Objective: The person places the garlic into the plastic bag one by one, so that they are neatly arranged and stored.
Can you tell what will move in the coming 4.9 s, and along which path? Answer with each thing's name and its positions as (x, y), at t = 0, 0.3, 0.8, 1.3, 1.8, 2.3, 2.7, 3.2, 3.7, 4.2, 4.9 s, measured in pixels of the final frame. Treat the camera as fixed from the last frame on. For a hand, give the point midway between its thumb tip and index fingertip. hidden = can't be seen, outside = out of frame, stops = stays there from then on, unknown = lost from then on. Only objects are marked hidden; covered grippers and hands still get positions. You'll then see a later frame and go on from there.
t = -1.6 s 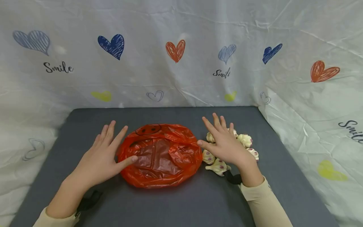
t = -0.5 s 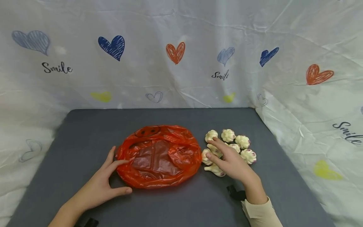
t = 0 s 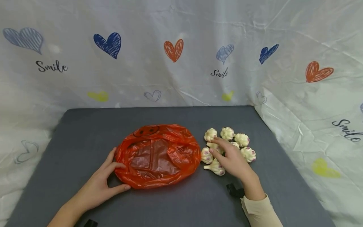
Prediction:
white garlic bulb with purple streaks: (215, 148) (215, 148) (215, 148) (217, 147) (216, 147) (216, 146) (215, 140) (207, 127) (189, 119) (172, 120) (151, 126)
right hand: (209, 146) (211, 146) (213, 145) (213, 145) (213, 145) (212, 145) (212, 139) (205, 126) (187, 118) (171, 118) (149, 126)

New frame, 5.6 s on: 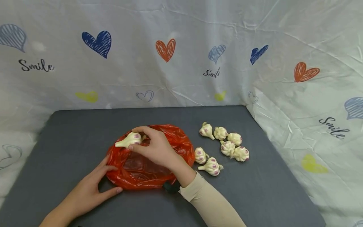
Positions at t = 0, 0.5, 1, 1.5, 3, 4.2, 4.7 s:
white garlic bulb with purple streaks: (132, 140) (132, 144) (131, 148) (130, 152) stops
right hand: (128, 139) (129, 143) (128, 146) (129, 148) (135, 138) (171, 111) (185, 106)

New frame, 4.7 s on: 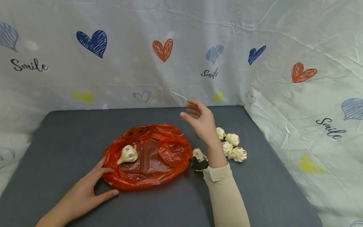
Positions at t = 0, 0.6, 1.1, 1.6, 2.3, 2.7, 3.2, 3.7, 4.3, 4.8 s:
white garlic bulb with purple streaks: (204, 132) (204, 132) (204, 132) (204, 132) (202, 135) (202, 134) (201, 133) (201, 131) (196, 129) (188, 128)
right hand: (183, 107) (194, 108) (197, 115) (196, 120) (194, 126) (194, 128) (193, 127) (192, 125) (186, 123) (178, 122)

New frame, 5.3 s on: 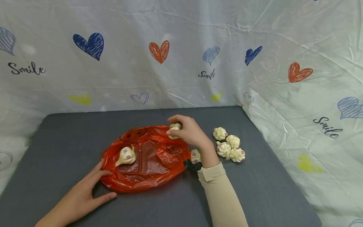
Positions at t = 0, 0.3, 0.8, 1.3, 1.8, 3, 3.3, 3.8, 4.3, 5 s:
white garlic bulb with purple streaks: (175, 131) (170, 132) (166, 133) (161, 135) (155, 137) (143, 150) (142, 151) (142, 154) (142, 154) (144, 151)
right hand: (166, 127) (161, 129) (156, 130) (151, 132) (146, 134) (133, 148) (132, 150) (132, 150) (133, 147) (140, 137)

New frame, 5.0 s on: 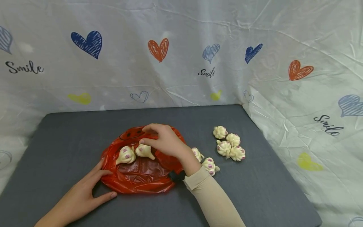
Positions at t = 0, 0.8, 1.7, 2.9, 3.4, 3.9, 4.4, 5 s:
right hand: (140, 136) (161, 120) (187, 110) (201, 111) (201, 113) (202, 115) (202, 114) (208, 115)

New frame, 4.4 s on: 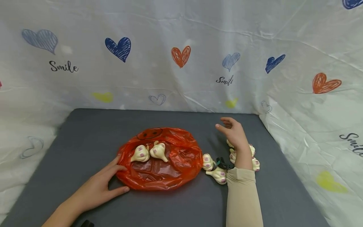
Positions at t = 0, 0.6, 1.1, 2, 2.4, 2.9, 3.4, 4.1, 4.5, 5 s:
white garlic bulb with purple streaks: (230, 143) (230, 143) (230, 143) (227, 139) (225, 138) (225, 135) (223, 131) (221, 128) (219, 127) (217, 125)
right hand: (217, 121) (223, 122) (225, 127) (222, 135) (222, 134) (221, 131) (220, 127) (217, 124) (215, 123) (213, 121)

